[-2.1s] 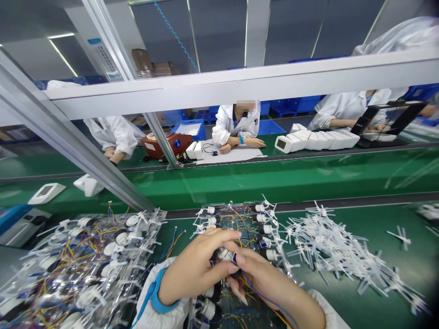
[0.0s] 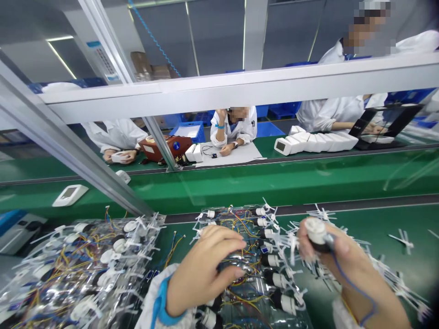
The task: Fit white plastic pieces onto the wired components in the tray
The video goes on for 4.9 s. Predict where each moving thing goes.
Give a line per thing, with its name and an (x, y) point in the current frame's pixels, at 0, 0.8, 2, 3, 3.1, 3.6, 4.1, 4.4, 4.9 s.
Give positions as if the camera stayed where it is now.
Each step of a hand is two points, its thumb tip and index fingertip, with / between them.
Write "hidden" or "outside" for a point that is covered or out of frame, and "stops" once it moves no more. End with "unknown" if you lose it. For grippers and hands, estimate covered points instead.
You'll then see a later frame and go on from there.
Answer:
wired pump with white cap and black body: (318, 234) (269, 254) (258, 255) (254, 260) (255, 260) (256, 263) (256, 265) (256, 252) (244, 247)
white plastic cross-shaped tube piece: (294, 244) (251, 260) (245, 250) (242, 253) (242, 251) (246, 256) (245, 256) (236, 238) (226, 227)
left hand: (244, 274)/(247, 249) (256, 262)/(256, 263) (244, 246)/(246, 249) (244, 247)/(246, 253) (246, 249)/(247, 254) (249, 255)/(249, 257) (247, 255)/(249, 261) (242, 246)/(241, 228) (220, 220)/(206, 208)
right hand: (335, 234)/(308, 252) (286, 270)/(261, 271) (258, 270)/(251, 264) (246, 273)/(247, 269) (246, 271)/(250, 272) (245, 273)/(255, 274) (242, 276)/(253, 275) (250, 263)/(254, 267) (239, 256)/(236, 250)

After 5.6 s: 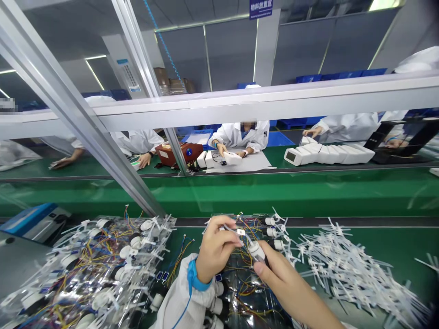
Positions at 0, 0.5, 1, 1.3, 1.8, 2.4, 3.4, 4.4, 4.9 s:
wired pump with white cap and black body: (257, 251) (259, 249) (260, 248) (260, 249) (260, 251) (260, 251) (262, 249) (260, 251) (288, 257)
white plastic cross-shaped tube piece: (240, 233) (242, 232) (250, 234) (250, 234) (249, 233) (251, 234) (256, 240) (261, 242) (301, 260)
left hand: (238, 237)/(241, 243) (240, 236)/(242, 239) (246, 245)/(251, 251) (245, 243)/(250, 248) (248, 244)/(253, 252) (250, 248)/(257, 254) (254, 249)/(260, 255) (256, 253)/(260, 260) unknown
right hand: (253, 258)/(248, 250) (254, 257)/(250, 247) (254, 256)/(251, 252) (255, 258)/(253, 258) (255, 259)/(250, 252) (254, 259)/(250, 258) (257, 258)/(258, 258) (259, 260)/(261, 259) (283, 274)/(292, 260)

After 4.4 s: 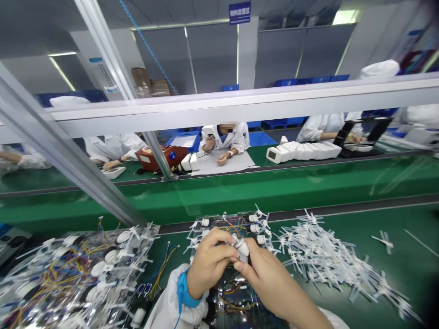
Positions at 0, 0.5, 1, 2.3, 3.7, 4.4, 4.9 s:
wired pump with white cap and black body: (242, 249) (264, 252) (266, 319) outside outside stops
white plastic cross-shaped tube piece: (235, 240) (265, 250) (281, 326) outside outside stops
wired pump with white cap and black body: hidden hidden hidden hidden (155, 289) (169, 282) hidden
right hand: (239, 258)/(241, 257) (260, 269)/(269, 254) outside outside/(304, 317) outside outside (226, 289)/(212, 286)

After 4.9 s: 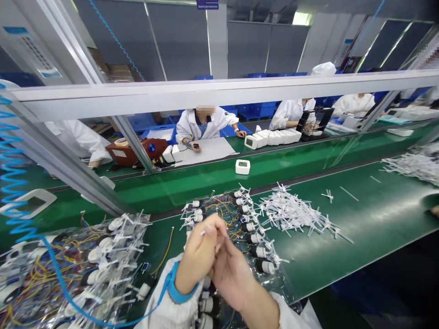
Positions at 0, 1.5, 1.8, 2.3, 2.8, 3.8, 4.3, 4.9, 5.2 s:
wired pump with white cap and black body: hidden (259, 257) (308, 219) (282, 222) (253, 209) (235, 207) (233, 211) stops
white plastic cross-shaped tube piece: hidden hidden (300, 218) (272, 223) (239, 216) (227, 207) stops
left hand: (212, 223)/(225, 239) (261, 273)/(260, 247) (243, 251)/(245, 231) (252, 235)/(253, 220) (223, 213)/(232, 210) (225, 206)/(228, 207) (224, 205)/(228, 209) (225, 206)/(229, 212) (227, 207)/(229, 210)
right hand: (223, 235)/(212, 239) (268, 249)/(258, 260) (313, 204)/(305, 208) (295, 223)/(272, 216) (260, 210)/(242, 206) (239, 208)/(228, 213) (233, 216)/(225, 216) (227, 218)/(227, 219) (230, 216)/(228, 219)

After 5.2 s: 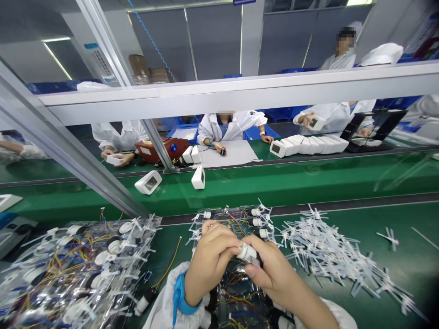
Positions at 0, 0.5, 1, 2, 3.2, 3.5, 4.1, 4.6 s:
wired pump with white cap and black body: (248, 253) (250, 255) (250, 257) (244, 245) (246, 242) (247, 242) (246, 242) (247, 247)
white plastic cross-shaped tube piece: (238, 247) (239, 250) (239, 250) (224, 228) (231, 229) (231, 229) (233, 230) (238, 238)
left hand: (238, 245)/(241, 248) (237, 245)/(239, 250) (241, 248)/(243, 254) (218, 229)/(217, 235) (230, 240)/(235, 246) (231, 239)/(235, 245) (234, 242)/(240, 245) (237, 247)/(242, 250)
right hand: (241, 266)/(238, 257) (246, 271)/(241, 260) (243, 267)/(239, 259) (240, 255)/(234, 242) (242, 250)/(237, 237) (243, 251)/(238, 237) (242, 252)/(237, 239) (240, 258)/(236, 247)

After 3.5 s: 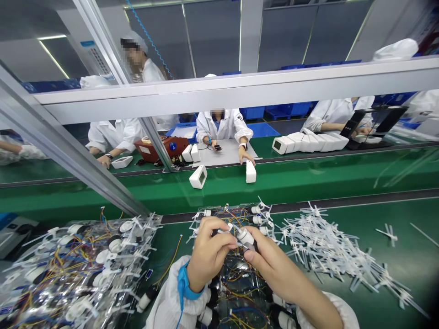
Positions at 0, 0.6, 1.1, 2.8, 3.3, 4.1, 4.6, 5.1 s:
wired pump with white cap and black body: (247, 239) (246, 240) (247, 245) hidden hidden (248, 242) (273, 234) (294, 328)
white plastic cross-shaped tube piece: (231, 227) (232, 228) (238, 236) hidden hidden (233, 231) (262, 224) (280, 310)
left hand: (231, 237)/(235, 243) (234, 240)/(239, 243) (237, 245)/(242, 247) unknown
right hand: (243, 248)/(238, 234) (242, 249)/(237, 236) (240, 255)/(236, 244) unknown

